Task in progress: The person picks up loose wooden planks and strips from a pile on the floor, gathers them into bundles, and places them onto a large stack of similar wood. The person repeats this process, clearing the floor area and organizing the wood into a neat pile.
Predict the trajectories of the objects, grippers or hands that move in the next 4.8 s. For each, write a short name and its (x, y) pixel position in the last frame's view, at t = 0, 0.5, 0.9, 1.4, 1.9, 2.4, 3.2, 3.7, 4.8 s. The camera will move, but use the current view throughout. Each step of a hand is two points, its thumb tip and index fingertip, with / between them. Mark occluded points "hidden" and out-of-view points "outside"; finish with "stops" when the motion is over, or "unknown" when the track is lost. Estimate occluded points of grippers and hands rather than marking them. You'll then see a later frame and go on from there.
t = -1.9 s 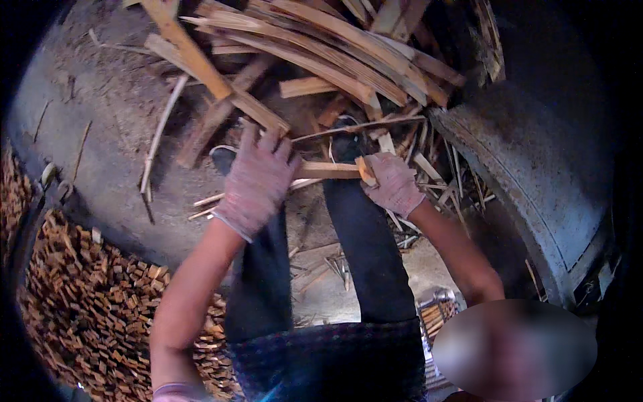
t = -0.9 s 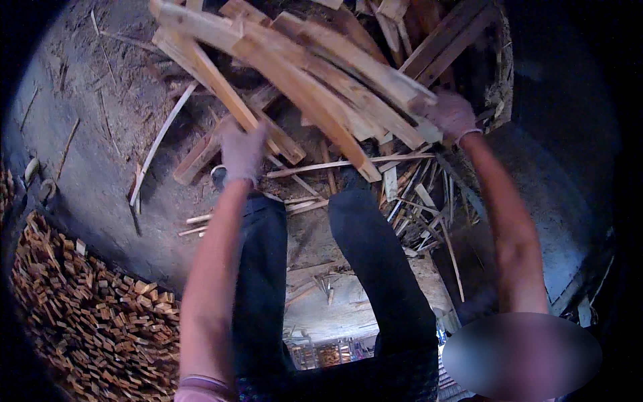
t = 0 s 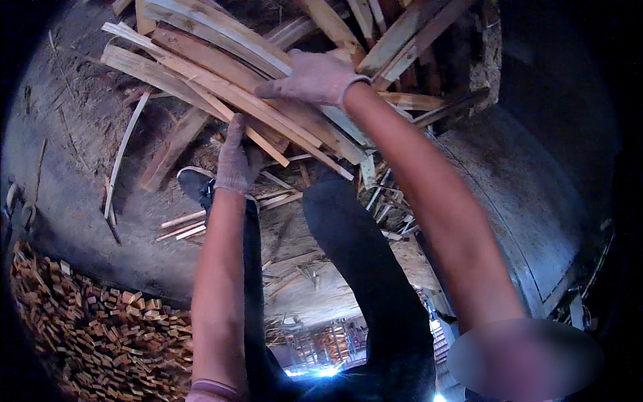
bundle of pale wooden planks: (246, 85) (256, 121) (267, 186) (319, 283) (279, 261) (272, 245) (299, 273) outside outside
left hand: (237, 113)/(253, 106) (209, 146)/(234, 117) (236, 234)/(266, 190) (276, 332)/(312, 283) (224, 280)/(261, 248) (235, 280)/(277, 248) (279, 317)/(299, 282) outside outside
right hand: (261, 96)/(294, 63) (247, 61)/(242, 67) (259, 139)/(268, 140) (308, 255)/(311, 257) (243, 211)/(255, 214) (260, 223)/(288, 206) (321, 277)/(332, 247) outside outside

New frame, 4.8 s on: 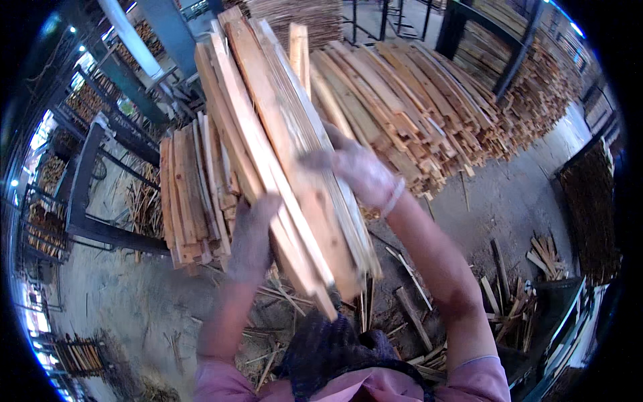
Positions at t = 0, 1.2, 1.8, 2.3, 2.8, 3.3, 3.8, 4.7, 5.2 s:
bundle of pale wooden planks: (286, 161) (250, 135) (256, 146) (268, 153) (265, 154) (268, 152) (269, 149) (279, 130) (267, 133)
rough-edged wooden plank: hidden hidden hidden (291, 131) (291, 128) (287, 150) (307, 167) (429, 243) (415, 242)
left hand: (276, 197)/(276, 197) (252, 158)/(232, 140) (252, 156)/(230, 142) (242, 153)/(236, 139) (245, 154)/(238, 140) (245, 154)/(238, 140) (259, 151)/(254, 140) (346, 186)/(339, 148) (338, 187)/(342, 155)
right hand: (312, 175)/(313, 135) (256, 210)/(250, 168) (332, 187)/(338, 160) (310, 203)/(327, 166) (328, 191)/(337, 176) (301, 232)/(311, 209) (333, 225)/(331, 223) (422, 339)/(430, 326) (415, 333)/(422, 320)

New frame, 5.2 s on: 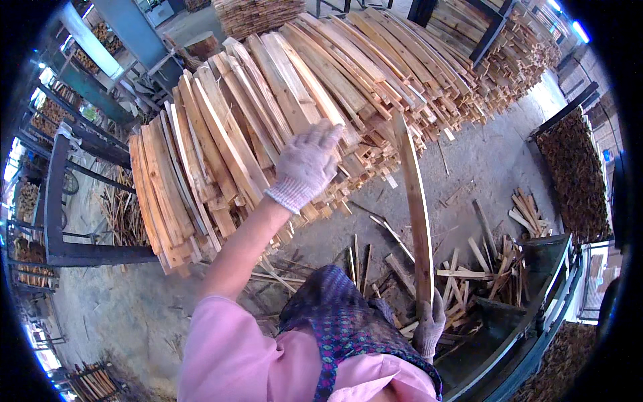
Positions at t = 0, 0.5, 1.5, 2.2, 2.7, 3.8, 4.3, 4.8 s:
rough-edged wooden plank: (419, 211) (427, 215) (369, 176) (380, 258) (427, 335) outside hidden hidden
left hand: (336, 161)/(338, 127) (312, 173)/(285, 145) (321, 203)/(330, 169) (355, 230)/(368, 230) (421, 331)/(419, 327) (400, 333)/(393, 329) (374, 312)/(372, 308) (364, 285)/(359, 282)
right hand: (426, 301)/(430, 287) (426, 312)/(431, 297) (404, 280)/(409, 258) (399, 341)/(406, 331) (401, 395)/(406, 384) outside outside (343, 400)/(340, 399)

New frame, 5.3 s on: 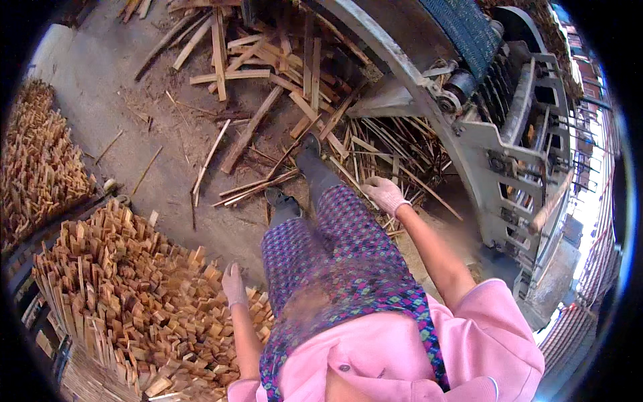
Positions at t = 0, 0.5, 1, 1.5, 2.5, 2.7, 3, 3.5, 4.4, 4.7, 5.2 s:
split wooden strip with bark: (340, 111) (340, 111) (347, 110) (304, 99) (203, 167) (204, 177) (208, 170) (210, 151) stops
thin pale wooden board: (209, 156) (209, 156) (209, 156) (209, 156) (214, 156) (217, 158) (218, 138) (240, 103) (251, 104) (260, 104) (265, 90)
knotted wooden board: hidden hidden hidden hidden hidden hidden hidden hidden (315, 52) (303, 73) (272, 73)
left hand: (233, 264)/(233, 260) (271, 212)/(259, 204) (293, 156)/(288, 149) (284, 149)/(278, 150) (212, 167)/(211, 171) (211, 176)/(211, 179) (214, 167)/(216, 170) (223, 153)/(213, 159) (269, 106)/(271, 110) (274, 103)/(277, 105) (277, 96)/(271, 96)
right hand: (363, 188)/(367, 187) (337, 144)/(342, 148) (333, 128)/(341, 133) (306, 143)/(318, 140) (229, 128)/(221, 126) (234, 137)/(237, 136) (244, 135)/(251, 136) (260, 111)/(266, 115) (331, 71)/(338, 59) (302, 71)/(313, 68) (308, 77)/(317, 74)

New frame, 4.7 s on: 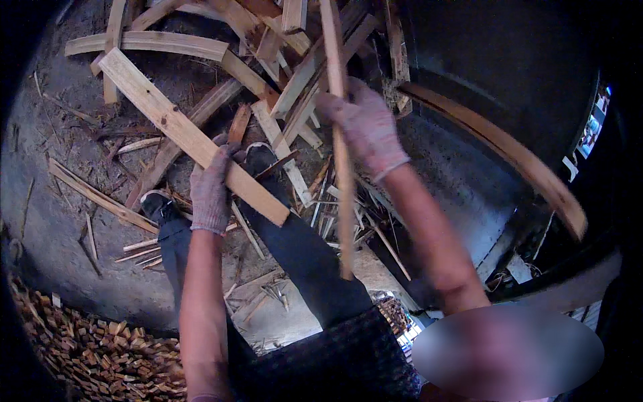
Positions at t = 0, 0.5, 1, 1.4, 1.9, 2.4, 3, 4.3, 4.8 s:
thin pale wooden board: (191, 136) (207, 87) (207, 87) hidden hidden hidden hidden hidden hidden
knotted wooden board: (340, 131) (239, 64) (197, 92) (197, 92) (197, 92) (197, 92) hidden hidden hidden
wide tan wooden plank: (321, 85) (321, 85) (319, 81) (331, 67) (319, 76) (282, 103) (191, 95) (182, 84) (182, 84)
orange wooden plank: hidden hidden hidden hidden hidden (338, 43) (328, 39) (175, 112) (175, 112)
bundle of mixed wooden slats: hidden hidden hidden hidden hidden hidden hidden (278, 74) (289, 98)
left hand: (224, 148)/(227, 141) (230, 111)/(217, 99) (221, 122)/(192, 112) (286, 101)/(273, 81) (300, 122)/(287, 114) (278, 149)/(275, 143) (222, 135)/(210, 133) (249, 117)/(225, 107) (287, 93)/(275, 95)
right hand: (323, 97)/(341, 88) (313, 92)/(327, 82) (296, 106)/(300, 96) (310, 82)/(312, 76) (324, 93)/(326, 74) (325, 66)/(343, 64) (312, 72)/(328, 73) (322, 81)/(337, 84) (314, 93)/(303, 94)

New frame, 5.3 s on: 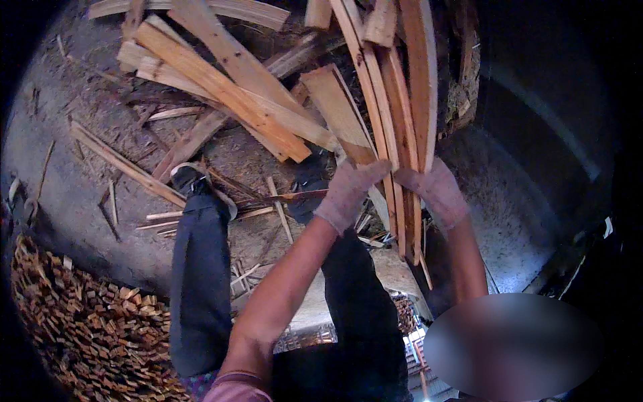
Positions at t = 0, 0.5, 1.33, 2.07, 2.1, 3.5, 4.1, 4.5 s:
bundle of mixed wooden slats: (392, 126) (228, 161) (176, 117) (184, 142) (181, 140) (164, 120) (175, 120) (179, 117)
flat tan wooden board: hidden hidden outside outside outside (209, 90) (213, 93) (213, 70)
left hand: (382, 165)/(381, 161) (261, 207)/(274, 188) (171, 122)/(177, 117) (185, 129)/(181, 130) (185, 130)/(180, 130) (212, 125)/(175, 143) (211, 124)/(177, 143) (191, 126)/(182, 137)
right hand: (395, 173)/(398, 163) (298, 224)/(316, 191) (231, 103)/(245, 80) outside outside outside (232, 4)/outside (235, 75)/(254, 34)

